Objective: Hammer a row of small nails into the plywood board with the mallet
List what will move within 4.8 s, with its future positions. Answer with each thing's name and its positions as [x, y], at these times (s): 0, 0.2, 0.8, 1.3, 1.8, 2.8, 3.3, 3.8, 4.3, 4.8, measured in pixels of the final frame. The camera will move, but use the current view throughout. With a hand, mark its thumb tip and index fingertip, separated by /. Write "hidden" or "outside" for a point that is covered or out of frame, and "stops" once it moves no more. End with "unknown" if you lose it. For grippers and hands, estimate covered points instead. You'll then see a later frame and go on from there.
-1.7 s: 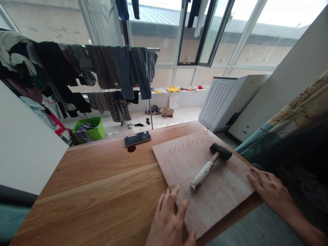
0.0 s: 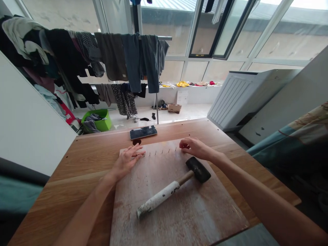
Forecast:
plywood board: [170, 193] [170, 193] [170, 193] [170, 193] [170, 193] [113, 200] [97, 204] [162, 192] [164, 190] [164, 190]
rubber mallet with white handle: [177, 184] [177, 184] [177, 184] [177, 184] [177, 184] [177, 184] [177, 184] [177, 184] [176, 189] [97, 194]
small nail: [181, 148] hidden hidden hidden hidden [137, 186] stops
left hand: [142, 155]/[144, 149] [143, 154]/[146, 147] [152, 153]/[154, 145] [158, 150]/[161, 141] [145, 159]/[146, 149] [54, 235]/[51, 216] [29, 245]/[23, 221] [128, 235]/[128, 210] [169, 206]/[168, 201] [92, 209]/[98, 226]
right hand: [183, 149]/[181, 150] [179, 146]/[176, 145] [170, 150]/[167, 150] [162, 150]/[162, 153] [156, 169]/[153, 167] [172, 192]/[167, 178] [153, 196]/[145, 184] [217, 187]/[210, 179] [230, 172]/[224, 163] [159, 181]/[156, 182]

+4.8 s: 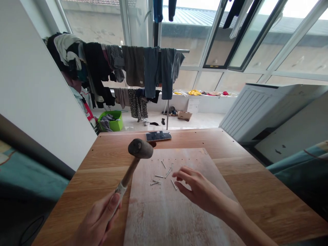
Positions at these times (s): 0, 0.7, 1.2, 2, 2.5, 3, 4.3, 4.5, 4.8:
rubber mallet with white handle: [125, 183] [114, 187] [121, 185] [131, 179] [129, 180] [126, 182] [138, 175] [142, 176] [142, 175]
small nail: [163, 165] [158, 158] [152, 161] hidden hidden hidden hidden hidden hidden
small nail: [172, 166] [172, 166] [172, 166] [172, 166] [172, 166] hidden [160, 158] hidden hidden
left hand: [121, 196]/[121, 213] [114, 202]/[111, 208] [118, 197]/[115, 206] [128, 190]/[126, 197] [125, 191]/[124, 195] [124, 192]/[124, 194] [136, 183]/[134, 187] [137, 185]/[136, 189] [138, 184]/[135, 186]
right hand: [178, 181]/[174, 182] [158, 159]/[155, 160] [154, 161]/[151, 161] [154, 163]/[150, 151] [161, 159]/[157, 150] [171, 169]/[165, 171] [159, 160]/[156, 154] [159, 161]/[157, 153] [163, 158]/[159, 151]

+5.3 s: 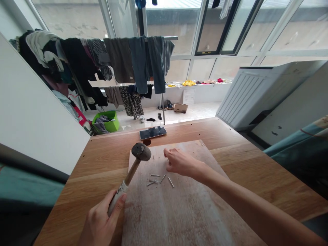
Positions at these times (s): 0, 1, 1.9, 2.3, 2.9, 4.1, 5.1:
rubber mallet with white handle: [127, 181] [132, 178] [134, 179] [128, 180] [132, 178] [136, 173] [146, 172]
small nail: [163, 178] [163, 178] [163, 178] [163, 169] [164, 156] stops
small nail: [171, 182] [171, 182] [171, 182] [171, 182] hidden hidden [172, 154]
left hand: [122, 196]/[123, 196] [129, 190]/[129, 191] [131, 189]/[130, 191] [125, 192]/[124, 193] [129, 189]/[128, 192] [137, 181]/[134, 192] [147, 181]/[142, 193]
right hand: [171, 165]/[166, 162] [160, 158]/[157, 155] [167, 168]/[163, 165] [164, 173]/[159, 176] [167, 156]/[165, 156] [169, 191]/[173, 196] [174, 156]/[171, 151]

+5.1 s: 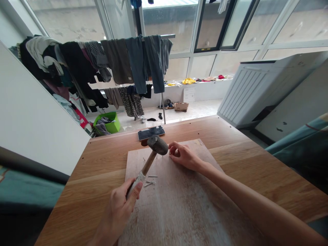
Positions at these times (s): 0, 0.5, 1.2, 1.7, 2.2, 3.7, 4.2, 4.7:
rubber mallet with white handle: [143, 174] [152, 173] [134, 171] [138, 172] [142, 172] [137, 175] [126, 180] [133, 178]
small nail: [153, 176] hidden hidden [178, 151] [176, 153] stops
small nail: [149, 182] [149, 182] [149, 182] [149, 182] [149, 182] [149, 182] [170, 165] [187, 150]
left hand: [143, 182]/[139, 195] [150, 180]/[149, 183] [134, 182]/[129, 195] [137, 183]/[135, 192] [142, 182]/[139, 195] [137, 185]/[134, 187] [124, 194]/[123, 199] [132, 190]/[130, 196]
right hand: [172, 156]/[169, 152] [173, 157]/[168, 149] [152, 175]/[149, 178] [181, 151]/[179, 152] [179, 155]/[174, 148] [178, 156]/[181, 153] [152, 184]/[150, 185] [188, 149]/[189, 150]

